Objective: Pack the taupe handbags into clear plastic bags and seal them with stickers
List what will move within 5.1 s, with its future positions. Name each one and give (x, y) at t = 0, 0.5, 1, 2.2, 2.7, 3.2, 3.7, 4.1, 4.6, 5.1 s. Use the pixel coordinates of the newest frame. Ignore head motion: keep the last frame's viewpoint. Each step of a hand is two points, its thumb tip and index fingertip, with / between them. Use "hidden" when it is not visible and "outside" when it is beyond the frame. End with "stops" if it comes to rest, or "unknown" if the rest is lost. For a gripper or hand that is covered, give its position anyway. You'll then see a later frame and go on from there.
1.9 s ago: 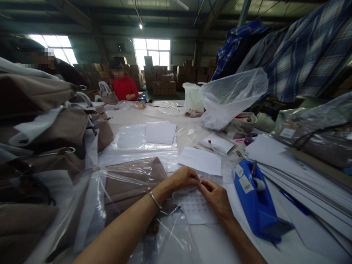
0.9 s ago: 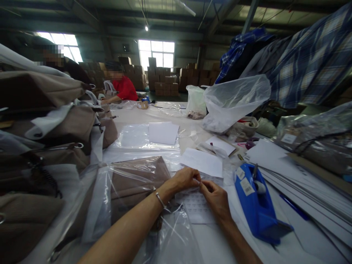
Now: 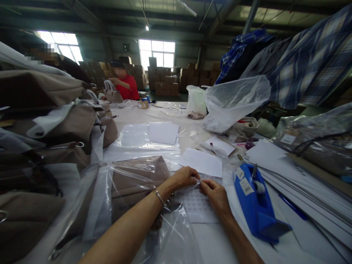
printed sticker sheet: (198, 199) (198, 200) (198, 199) (197, 199) (197, 199) (197, 199) (197, 199) (198, 199) (204, 205) (210, 209)
right hand: (201, 182)/(199, 183) (198, 183)/(197, 182) (199, 183)/(197, 182) (201, 182)/(199, 184) (202, 183)/(200, 185) (203, 181)/(201, 183) (201, 182)/(198, 183) (203, 178)/(201, 171) (203, 181)/(202, 174) (207, 181)/(207, 175)

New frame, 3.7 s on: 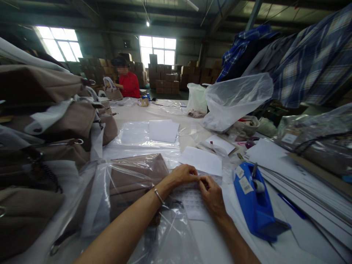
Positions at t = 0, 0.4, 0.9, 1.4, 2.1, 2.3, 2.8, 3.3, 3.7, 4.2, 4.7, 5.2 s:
printed sticker sheet: (196, 197) (197, 197) (203, 203) (208, 206) (207, 206) (207, 206) (207, 204) (207, 203) (202, 201) stops
left hand: (199, 178)/(197, 177) (192, 176)/(196, 176) (194, 177)/(198, 178) (201, 181)/(199, 181) (200, 179)/(200, 182) (198, 178)/(199, 181) (198, 181)/(202, 176) (200, 183)/(204, 179) (201, 182)/(202, 179) (199, 182)/(201, 181) stops
right hand: (200, 181)/(197, 181) (202, 176)/(201, 169) (203, 179)/(201, 172) (206, 179)/(206, 173) (205, 181)/(204, 175) (205, 181)/(204, 175) (210, 179)/(208, 174) (209, 177)/(210, 177) (208, 180)/(203, 177) (206, 179)/(202, 177) (205, 177)/(201, 177) (204, 176)/(203, 179)

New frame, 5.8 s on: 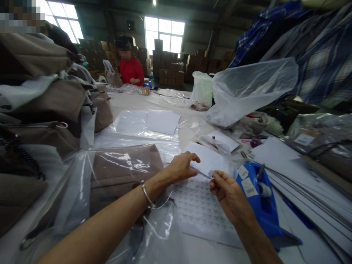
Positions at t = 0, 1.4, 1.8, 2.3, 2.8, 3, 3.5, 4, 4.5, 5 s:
small white sticker strip: (205, 175) outside outside outside hidden hidden hidden hidden hidden hidden
left hand: (194, 173)/(199, 164) outside outside outside (179, 175)/(185, 173) (177, 181)/(184, 172) (183, 179)/(186, 177) (195, 173)/(196, 166) (191, 179)/(188, 176) (193, 177)/(192, 178)
right hand: (213, 172)/(212, 174) outside outside outside (235, 263)/outside (221, 232)/(220, 232) (219, 175)/(213, 176) (202, 173)/(200, 170) (205, 169)/(203, 170) (202, 166)/(201, 163)

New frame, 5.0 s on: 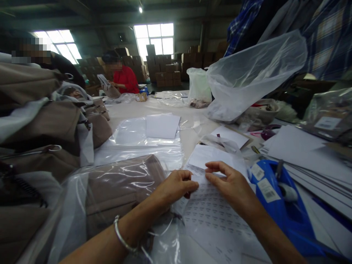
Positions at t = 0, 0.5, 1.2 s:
left hand: (199, 188)/(197, 189) (204, 196)/(202, 195) (208, 205)/(208, 205)
right hand: (207, 173)/(206, 169) (209, 195)/(208, 195) (216, 201)/(211, 203)

